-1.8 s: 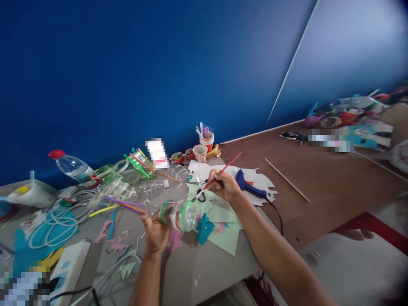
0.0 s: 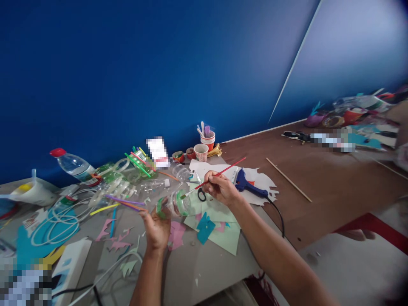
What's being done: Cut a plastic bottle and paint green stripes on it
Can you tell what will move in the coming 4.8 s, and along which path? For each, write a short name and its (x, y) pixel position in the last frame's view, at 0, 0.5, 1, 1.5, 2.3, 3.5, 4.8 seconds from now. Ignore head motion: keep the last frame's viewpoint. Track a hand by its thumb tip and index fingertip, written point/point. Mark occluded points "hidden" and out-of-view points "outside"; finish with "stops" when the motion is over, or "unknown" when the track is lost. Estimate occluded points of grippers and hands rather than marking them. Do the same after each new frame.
clear bottle section with green stripes: (173, 205) (173, 205) (170, 205) (168, 198) (169, 197) (170, 196) (174, 196)
left hand: (138, 209)/(165, 199) (137, 209)/(166, 199) (137, 208)/(163, 198) (136, 206)/(161, 196) (152, 206)/(163, 198) (180, 214)/(173, 192) (190, 212)/(182, 195)

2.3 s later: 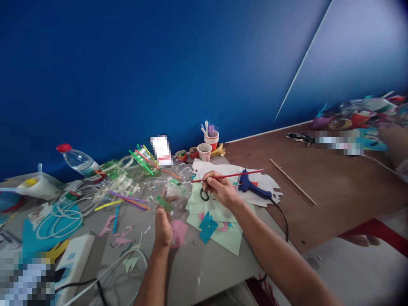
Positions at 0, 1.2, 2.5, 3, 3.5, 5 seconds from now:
clear bottle section with green stripes: (172, 196) (173, 195) (177, 194) (179, 195) (181, 196) (184, 206)
left hand: (156, 203)/(166, 196) (183, 212)/(176, 190) (193, 211)/(186, 194) unknown
right hand: (207, 178)/(204, 180) (206, 179)/(204, 181) (211, 175)/(209, 178) (211, 175)/(210, 178) (210, 175)/(208, 178) (218, 172)/(217, 175)

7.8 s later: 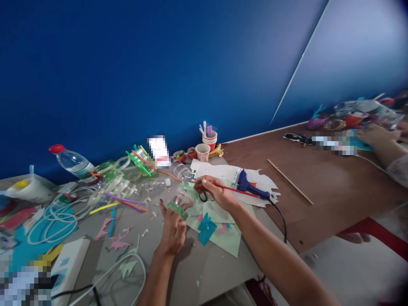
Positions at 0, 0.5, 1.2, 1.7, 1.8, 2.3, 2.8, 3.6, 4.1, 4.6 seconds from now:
clear bottle section with green stripes: (183, 201) (182, 198) (184, 199) (184, 199) (184, 199) (184, 200) (187, 200) (181, 200) (178, 198) (174, 196)
red paintbrush: (224, 188) (228, 171) (235, 179) (235, 184) (236, 184) (236, 184) (234, 184) (238, 182) stops
left hand: (184, 222)/(194, 204) (199, 218)/(192, 202) (203, 218)/(191, 203) (203, 218)/(192, 204) (203, 218)/(192, 205) (202, 217)/(190, 201) (204, 217)/(193, 201) (200, 216)/(189, 199) (197, 214)/(188, 198) (168, 209)/(179, 195)
right hand: (201, 180)/(195, 183) (219, 170)/(213, 175) (207, 181)/(206, 183) (204, 188)/(202, 189) (205, 187)/(203, 188) (205, 187)/(203, 188) (203, 187)/(201, 188) (207, 186)/(205, 187) stops

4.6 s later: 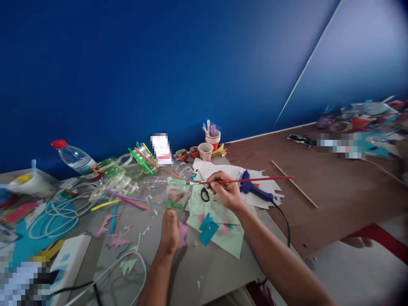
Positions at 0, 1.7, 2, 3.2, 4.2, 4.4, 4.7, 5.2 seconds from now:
clear bottle section with green stripes: (177, 195) hidden (168, 192) (167, 193) (176, 193) (178, 194) (179, 195) (183, 198)
red paintbrush: (240, 180) (236, 185) (239, 183) (240, 183) (206, 227) (201, 227) (198, 228) (227, 189)
right hand: (211, 183)/(208, 184) (208, 185)/(205, 186) (210, 183)/(207, 185) (212, 177)/(207, 176) (186, 212)/(181, 200) (183, 213)/(179, 200) (184, 210)/(179, 203) (208, 175)/(207, 170)

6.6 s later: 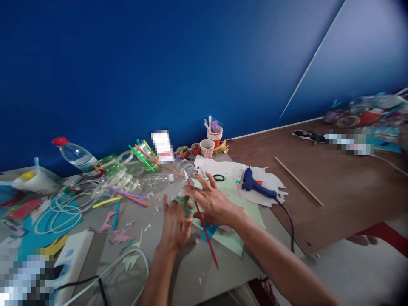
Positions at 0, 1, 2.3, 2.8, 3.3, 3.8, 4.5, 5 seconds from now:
clear bottle section with green stripes: (187, 200) (189, 201) (186, 199) (176, 197) (164, 192) (170, 186) (158, 183) (138, 199)
red paintbrush: (202, 221) (197, 223) (219, 214) (219, 206) (237, 195) (241, 180) stops
left hand: (193, 216)/(198, 205) (198, 218)/(202, 205) (188, 208)/(171, 186) (180, 203)/(159, 187) (167, 196)/(149, 188) (163, 185)/(160, 182) (160, 189)/(144, 180) unknown
right hand: (200, 210)/(185, 194) (197, 209)/(184, 198) (197, 207)/(197, 183) (198, 200)/(199, 175) (217, 181)/(207, 174) (232, 163)/(212, 168) (229, 163)/(215, 168) (228, 165)/(214, 169)

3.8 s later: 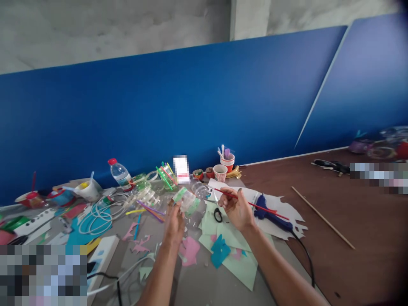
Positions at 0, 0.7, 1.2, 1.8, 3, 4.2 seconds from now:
clear bottle section with green stripes: (187, 202) (179, 199) (162, 210) (139, 224) (142, 229) (144, 221)
left hand: (181, 201)/(178, 199) (178, 204)/(166, 195) unknown

